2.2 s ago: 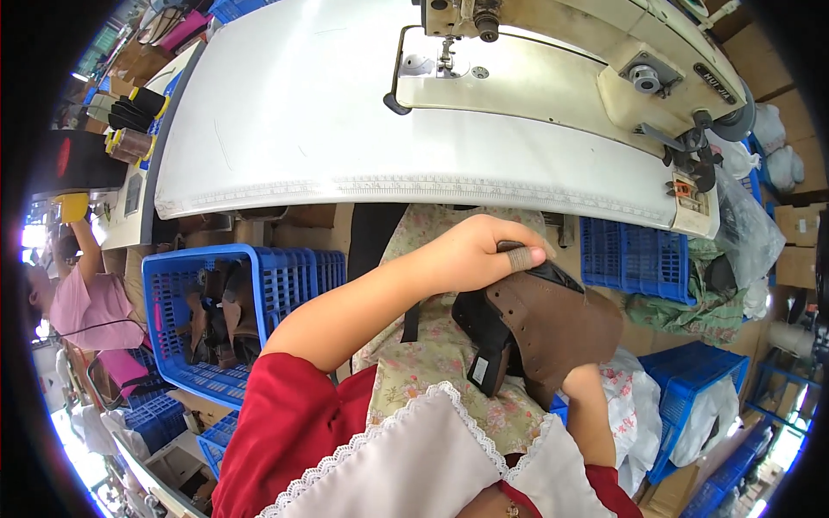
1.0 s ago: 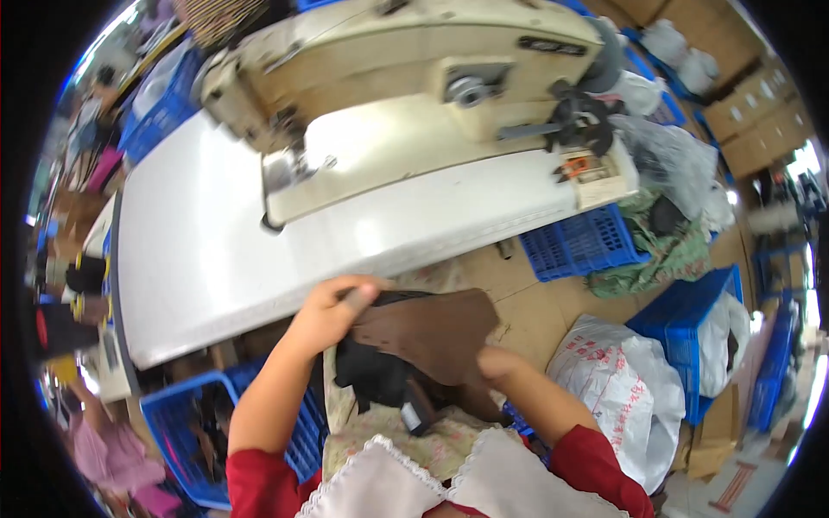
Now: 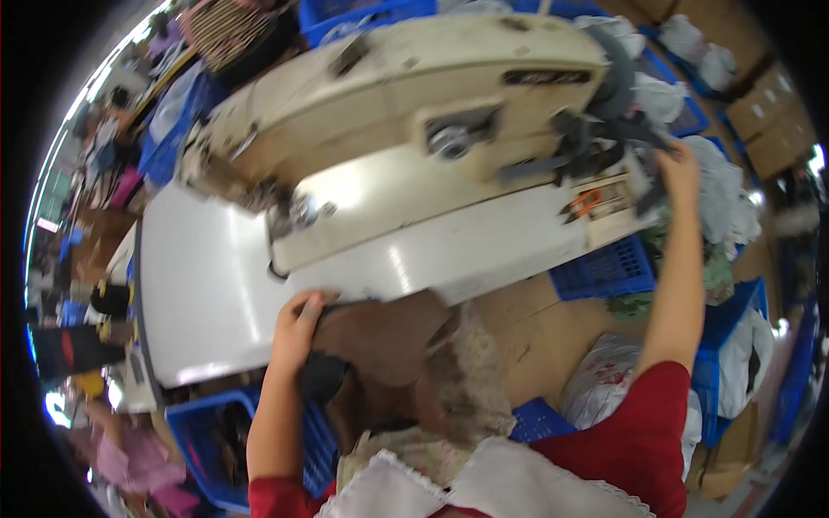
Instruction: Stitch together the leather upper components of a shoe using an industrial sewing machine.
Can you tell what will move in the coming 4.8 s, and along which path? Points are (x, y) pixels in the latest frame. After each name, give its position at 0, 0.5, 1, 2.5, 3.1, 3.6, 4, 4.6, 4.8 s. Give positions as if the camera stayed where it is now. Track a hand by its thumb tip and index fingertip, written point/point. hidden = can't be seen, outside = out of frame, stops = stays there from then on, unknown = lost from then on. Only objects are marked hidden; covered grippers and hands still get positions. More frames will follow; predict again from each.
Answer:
brown leather shoe upper with black lining: (378, 356) (384, 359) (300, 344) (287, 319) (291, 316) (288, 325) stops
curved black leather strip: (650, 145) (599, 301) (372, 300) (394, 250) (238, 436) (215, 454) (234, 408) (350, 268) (353, 262)
left hand: (320, 295)/(332, 297) (310, 298)/(326, 302) (233, 333)/(254, 300) (275, 301)/(283, 261) (277, 288)/(285, 254) (277, 297)/(283, 265) (274, 297)/(279, 263) (253, 276)/(275, 261) (262, 281)/(280, 258)
right hand: (655, 152)/(665, 144) (601, 345)/(597, 318) (365, 330)/(371, 313) (386, 286)/(383, 263) outside/(247, 444) outside/(212, 434) (275, 499)/(233, 401) (347, 309)/(339, 278) (348, 304)/(343, 270)

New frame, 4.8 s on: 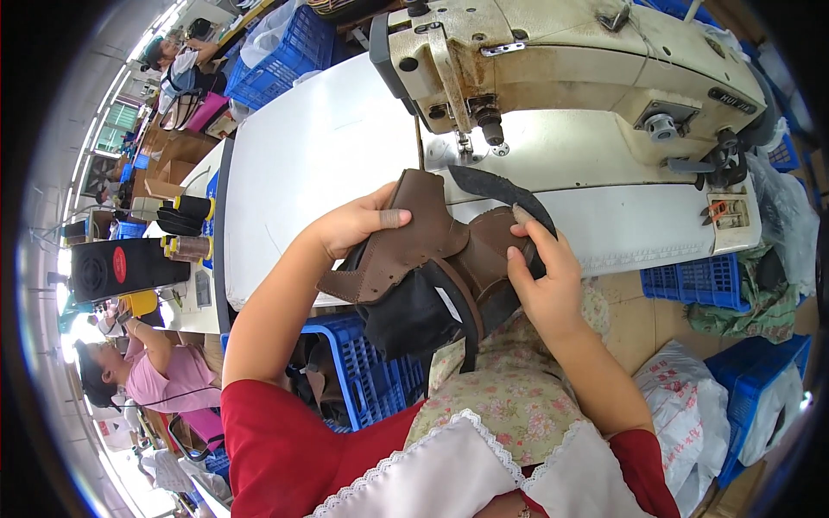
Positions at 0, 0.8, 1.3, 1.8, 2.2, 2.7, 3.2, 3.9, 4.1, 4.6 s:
brown leather shoe upper with black lining: (430, 263) (431, 244) (437, 234) (434, 236) (435, 238) (436, 236) (440, 238) (446, 250) (441, 243) (454, 233)
curved black leather strip: (532, 210) (547, 186) (528, 294) (528, 284) (544, 269) (532, 277) (531, 274) (536, 271) (536, 266) (556, 250)
left hand: (414, 210)/(422, 191) (422, 196)/(427, 179) (436, 185)/(446, 163) (436, 192)/(437, 168) (436, 191)/(438, 172) (431, 184)/(417, 160) (435, 202)/(422, 186) (426, 233)/(438, 198) (427, 224)/(443, 201) (439, 210)/(458, 189)
right hand: (515, 252)/(521, 216) (547, 217)/(555, 173) (506, 202)/(504, 190) (501, 209)/(514, 208) (484, 206)/(498, 198) (491, 213)/(505, 204) (490, 205)/(504, 196) (490, 207)/(503, 196) (492, 203)/(504, 194) (513, 187)/(525, 182)

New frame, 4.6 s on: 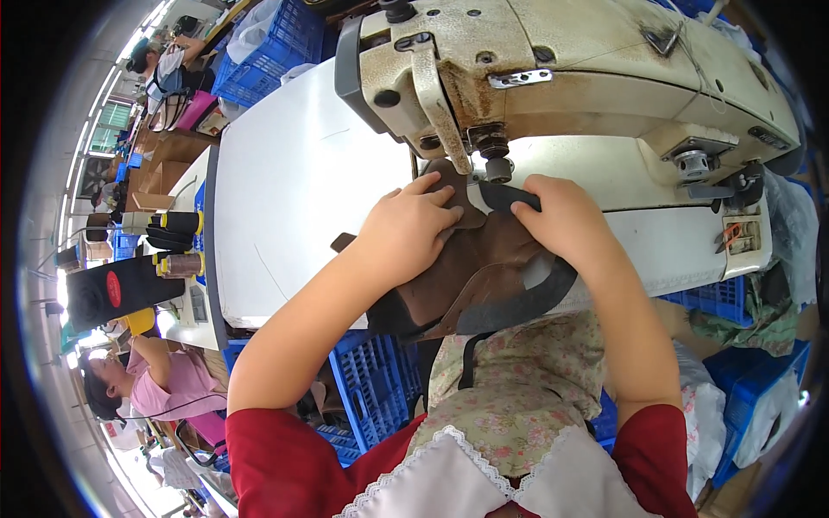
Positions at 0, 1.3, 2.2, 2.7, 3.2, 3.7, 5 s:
curved black leather strip: (560, 277) (558, 287) (566, 275) (559, 264) (564, 265) (567, 258) (569, 241)
left hand: (434, 234)/(455, 210) (438, 236)/(460, 211) (440, 234)/(462, 210) (438, 231)/(459, 207) (440, 230)/(458, 209) (439, 224)/(457, 203) (442, 211)/(460, 191)
right hand: (516, 208)/(529, 201) (478, 209)/(493, 196) (491, 189)/(501, 174) (494, 185)/(504, 168) (481, 186)/(493, 167) (481, 179)/(494, 156) (479, 167)/(488, 147)

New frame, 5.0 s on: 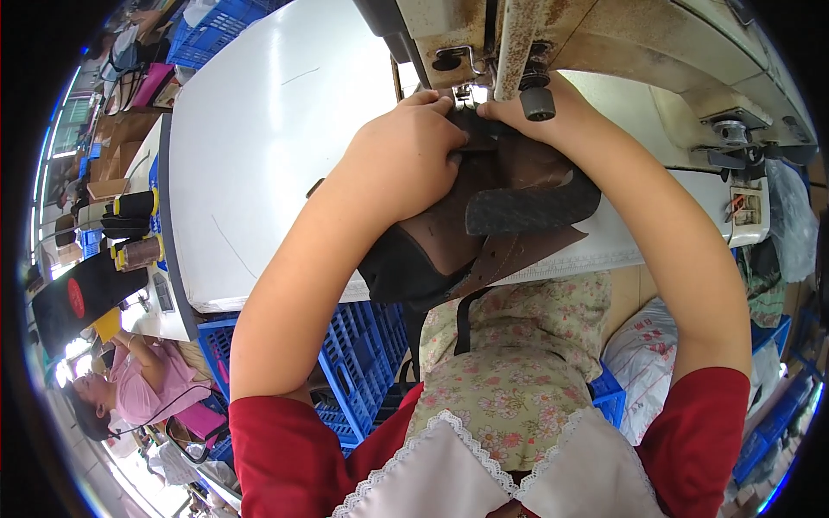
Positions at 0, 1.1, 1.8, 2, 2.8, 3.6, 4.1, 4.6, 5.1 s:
curved black leather strip: (579, 197) (580, 197) (578, 203) (579, 204) (574, 201) (557, 200) (557, 200) (560, 210) (554, 207)
left hand: (437, 158)/(457, 135) (441, 161)/(459, 137) (438, 160)/(458, 136) (437, 161)/(459, 138) (433, 169)/(462, 134) (422, 168)/(451, 132) (417, 169)/(453, 131) (426, 174)/(465, 141) (434, 167)/(455, 151)
right hand: (476, 109)/(486, 88) (484, 108)/(491, 102) (483, 105)/(492, 102) (483, 110)/(492, 104) (477, 113)/(491, 102) (474, 117)/(483, 102) (478, 117)/(485, 107) (486, 131)/(486, 110) (477, 132)/(488, 112)

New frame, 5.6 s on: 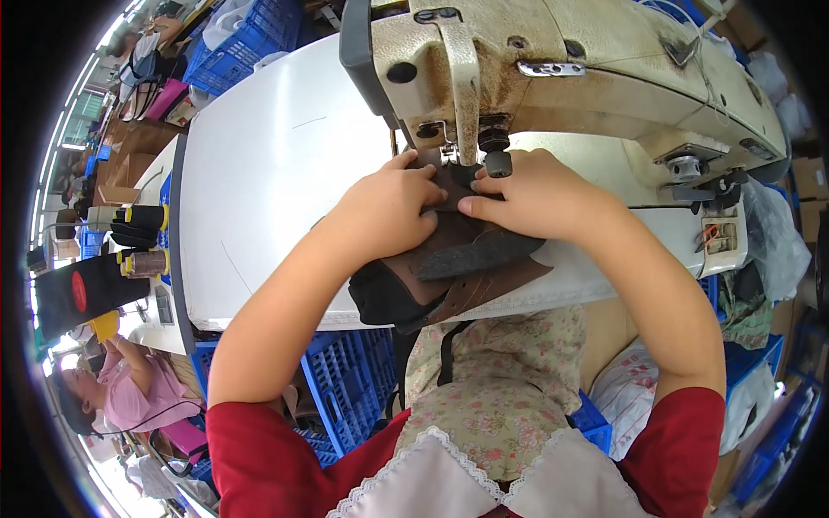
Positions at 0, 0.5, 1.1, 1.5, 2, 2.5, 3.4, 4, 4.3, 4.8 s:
brown leather shoe upper with black lining: (438, 241) (436, 245) (433, 239) (426, 236) (415, 225) (410, 217) (358, 168) (384, 206) stops
curved black leather strip: (513, 245) (512, 260) (507, 248) (500, 246) (488, 240) (478, 238) (496, 200) (509, 191) stops
left hand: (416, 220)/(439, 193) (420, 223)/(435, 192) (419, 208)/(433, 182) (414, 202)/(431, 179) (410, 188)/(428, 167) (406, 179)/(419, 166) (426, 228)/(432, 189) (470, 204)/(473, 170) (480, 209)/(478, 189) (472, 210)/(475, 197)
right hand: (466, 209)/(496, 206) (469, 223)/(485, 190) (468, 208)/(488, 188) (465, 203)/(482, 182) (462, 193)/(486, 183) (460, 188)/(476, 168) (521, 203)/(494, 174) (515, 182)/(493, 164) (512, 191)/(493, 170) (508, 191)/(495, 170)

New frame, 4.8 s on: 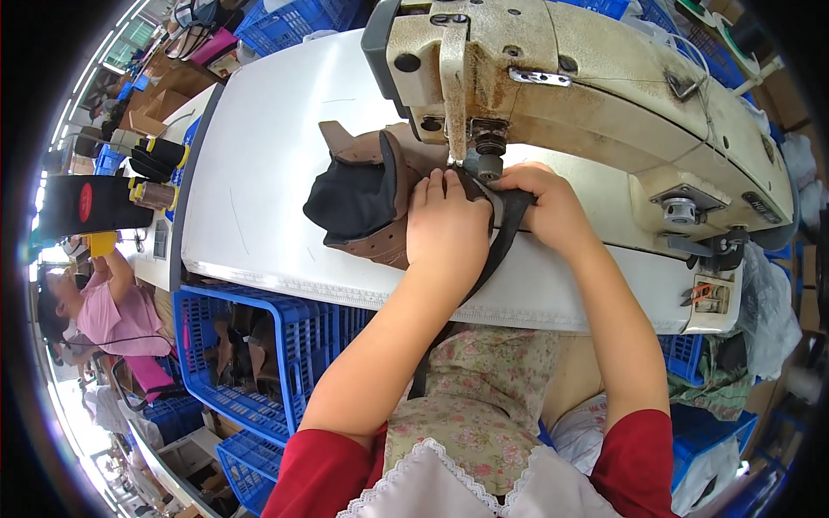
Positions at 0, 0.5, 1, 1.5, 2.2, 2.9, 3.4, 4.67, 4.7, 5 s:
brown leather shoe upper with black lining: (382, 194) (380, 195) (382, 191) (379, 187) (380, 175) (376, 158) (376, 156) (376, 143) stops
curved black leather strip: (513, 207) (497, 214) (498, 218) (495, 220) (489, 218) (470, 219) (467, 223) (455, 215) stops
left hand: (468, 216)/(475, 205) (469, 218)/(473, 209) (473, 216)/(476, 210) (473, 217)/(476, 210) (468, 217)/(475, 206) (449, 213)/(460, 197) (426, 209)/(450, 205) (428, 197)/(443, 196) stops
right hand: (508, 206)/(499, 183) (509, 216)/(492, 197) (512, 221)/(493, 201) (513, 221)/(493, 200) (508, 220)/(490, 198) (488, 224)/(477, 197) (483, 233)/(473, 198) (471, 228)/(463, 192) (471, 226)/(463, 191) (476, 221)/(469, 196)

